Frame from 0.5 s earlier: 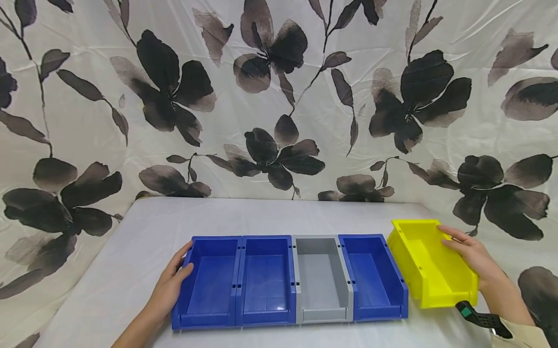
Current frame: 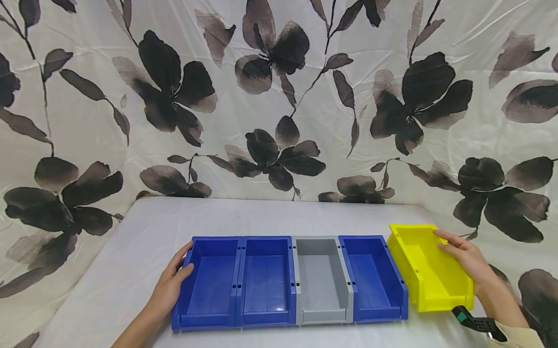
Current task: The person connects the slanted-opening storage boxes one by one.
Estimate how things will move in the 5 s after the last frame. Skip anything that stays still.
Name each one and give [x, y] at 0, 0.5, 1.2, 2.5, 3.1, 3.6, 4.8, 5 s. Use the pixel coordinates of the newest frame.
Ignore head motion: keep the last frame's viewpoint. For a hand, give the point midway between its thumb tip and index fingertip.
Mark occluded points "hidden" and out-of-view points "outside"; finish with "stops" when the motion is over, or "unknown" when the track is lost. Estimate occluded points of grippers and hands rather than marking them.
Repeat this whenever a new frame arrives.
right hand: [421, 235] [424, 233] [409, 229] [382, 232] [381, 235] [379, 235] [376, 240] [375, 239]

